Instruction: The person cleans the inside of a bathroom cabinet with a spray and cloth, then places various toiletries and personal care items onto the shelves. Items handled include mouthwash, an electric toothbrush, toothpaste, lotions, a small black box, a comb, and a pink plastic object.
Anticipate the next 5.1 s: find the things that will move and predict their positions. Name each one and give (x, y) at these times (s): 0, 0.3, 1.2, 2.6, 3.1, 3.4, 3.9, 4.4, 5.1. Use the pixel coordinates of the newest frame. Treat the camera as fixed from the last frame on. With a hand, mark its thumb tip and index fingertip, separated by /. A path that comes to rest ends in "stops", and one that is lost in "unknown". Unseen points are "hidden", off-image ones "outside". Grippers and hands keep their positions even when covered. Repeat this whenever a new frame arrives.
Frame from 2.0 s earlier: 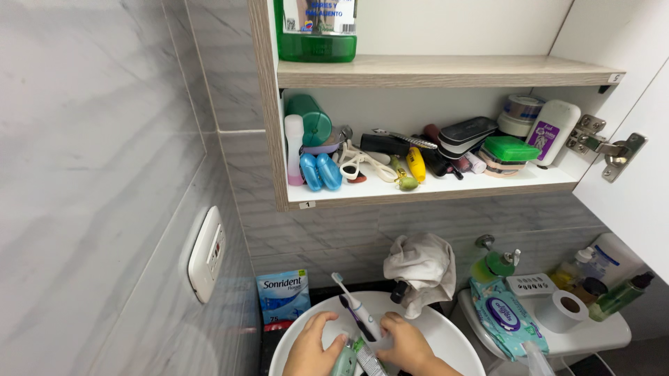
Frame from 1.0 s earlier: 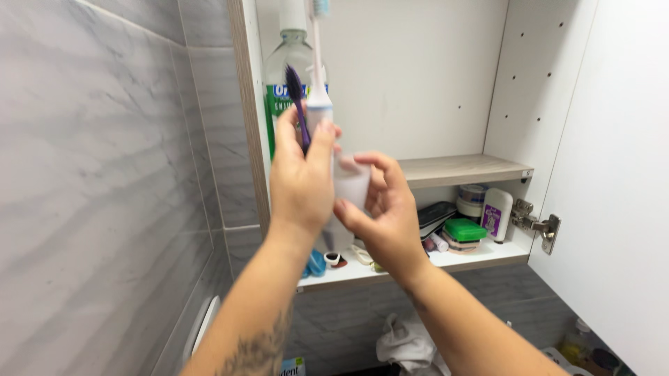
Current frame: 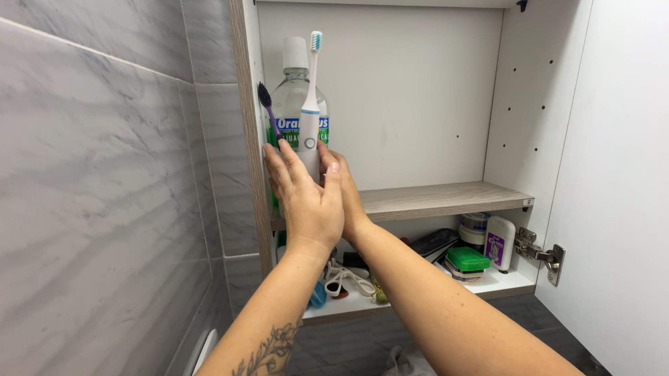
translucent cup with toothbrushes: (303, 178) (297, 176) (293, 180) (289, 185) (291, 179) stops
left hand: (335, 167)/(277, 143) (345, 178)/(288, 146) (342, 212)/(286, 182) (361, 261)/(295, 222) (360, 264)/(293, 228) (356, 288)/(290, 246) outside outside outside
right hand: (311, 169)/(319, 139) (292, 177)/(306, 133) (290, 201)/(326, 139) (304, 179)/(292, 140) (298, 180)/(301, 131) (315, 173)/(335, 124) outside outside outside

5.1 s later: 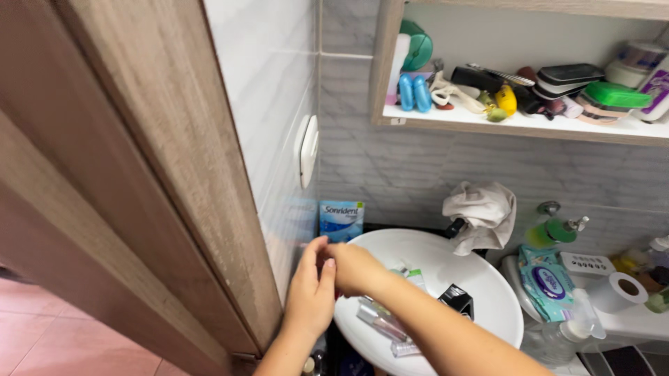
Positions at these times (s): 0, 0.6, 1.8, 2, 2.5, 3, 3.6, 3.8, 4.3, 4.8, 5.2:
Colgate toothpaste tube: hidden (394, 125) outside outside outside outside stops
small beige cream tube: hidden hidden hidden hidden hidden hidden hidden hidden hidden (310, 272) (362, 208)
left hand: (331, 261)/(324, 239) (414, 152)/(409, 139) outside outside outside outside (349, 254)/(340, 227) (323, 302)/(315, 274) (322, 352)/(313, 315) (327, 317)/(314, 295) (358, 221)/(348, 204)
right hand: (329, 282)/(328, 269) (444, 106)/(422, 78) outside outside outside outside (339, 237)/(337, 225) (317, 293)/(314, 279) (311, 299)/(312, 285) (318, 265)/(318, 258) (380, 191)/(385, 173)

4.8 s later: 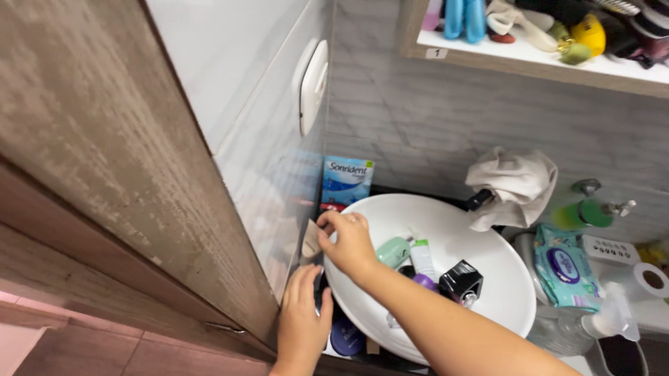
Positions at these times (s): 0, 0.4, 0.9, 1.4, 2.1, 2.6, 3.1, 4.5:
small beige cream tube: (311, 239) (384, 174) outside outside outside outside outside outside
left hand: (327, 290)/(315, 266) (378, 190)/(367, 167) outside outside outside outside outside outside
right hand: (321, 233)/(322, 225) (409, 155)/(417, 132) (599, 35)/(567, 18) outside outside outside outside outside

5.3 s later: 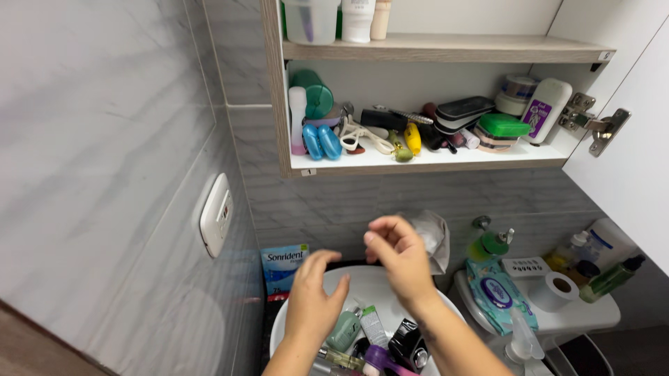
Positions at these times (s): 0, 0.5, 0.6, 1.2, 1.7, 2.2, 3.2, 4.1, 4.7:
mint green pump bottle: (344, 329) (350, 313) (353, 312) (353, 291) (407, 198) outside outside outside outside
left hand: (347, 276)/(336, 256) (348, 325)/(342, 302) (350, 328)/(342, 302) (362, 304)/(345, 282) (398, 236)/(365, 189) outside outside outside outside
right hand: (369, 238)/(370, 229) (365, 284)/(366, 283) (369, 283)/(369, 282) (371, 288)/(375, 280) (404, 212)/(402, 188) outside (396, 2)/outside (401, 6)/outside (473, 130)/(485, 123)

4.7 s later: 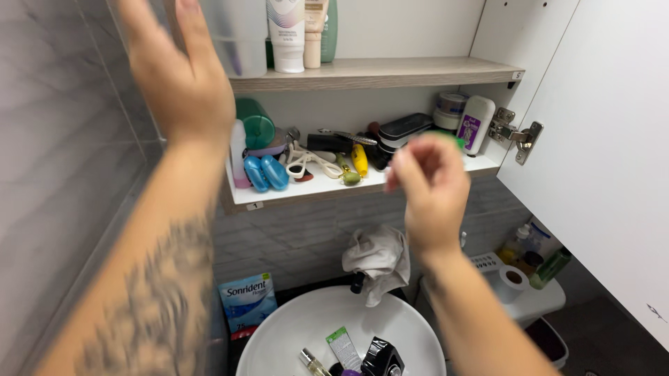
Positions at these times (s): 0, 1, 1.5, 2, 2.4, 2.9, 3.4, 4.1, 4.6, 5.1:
small black box: (383, 357) (381, 353) (376, 334) (382, 289) (470, 98) (456, 40) (465, 52) (469, 48) (474, 52) (501, 48)
left hand: (184, 12)/outside (386, 351)/(369, 328) (358, 327)/(353, 314) (355, 267)/(361, 258) (414, 91)/(386, 76) (428, 83)/(424, 23) (436, 87)/(434, 51) (449, 113)/(440, 46) (455, 97)/(446, 42) (423, 153)/(447, 105)
right hand: (402, 159)/(412, 151) (412, 322)/(405, 339) (388, 323)/(390, 307) (396, 313)/(392, 247) (452, 122)/(487, 82) (430, 40)/(496, 25) (445, 67)/(471, 41) (454, 67)/(469, 45) (456, 70)/(470, 52) (451, 117)/(455, 104)

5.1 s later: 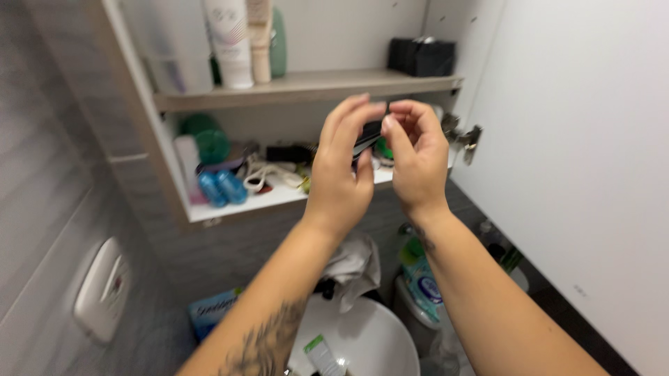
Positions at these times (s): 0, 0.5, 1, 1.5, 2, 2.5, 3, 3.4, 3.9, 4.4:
small yellow bottle with gold cap: hidden hidden hidden hidden hidden hidden (220, 356) (281, 111) (286, 51) (279, 74)
slim purple vial: hidden hidden outside hidden hidden hidden (240, 318) (326, 91) (312, 55) (299, 63)
left hand: (364, 155)/(377, 111) (250, 373)/(240, 351) outside outside outside outside (224, 371)/(207, 331) (288, 102)/(263, 75) (295, 25)/(271, 3) (267, 36)/(256, 0)
right hand: (389, 121)/(392, 110) (255, 338)/(256, 328) outside outside outside outside (256, 322)/(257, 297) (347, 76)/(347, 46) (321, 27)/(322, 15) (301, 43)/(301, 20)

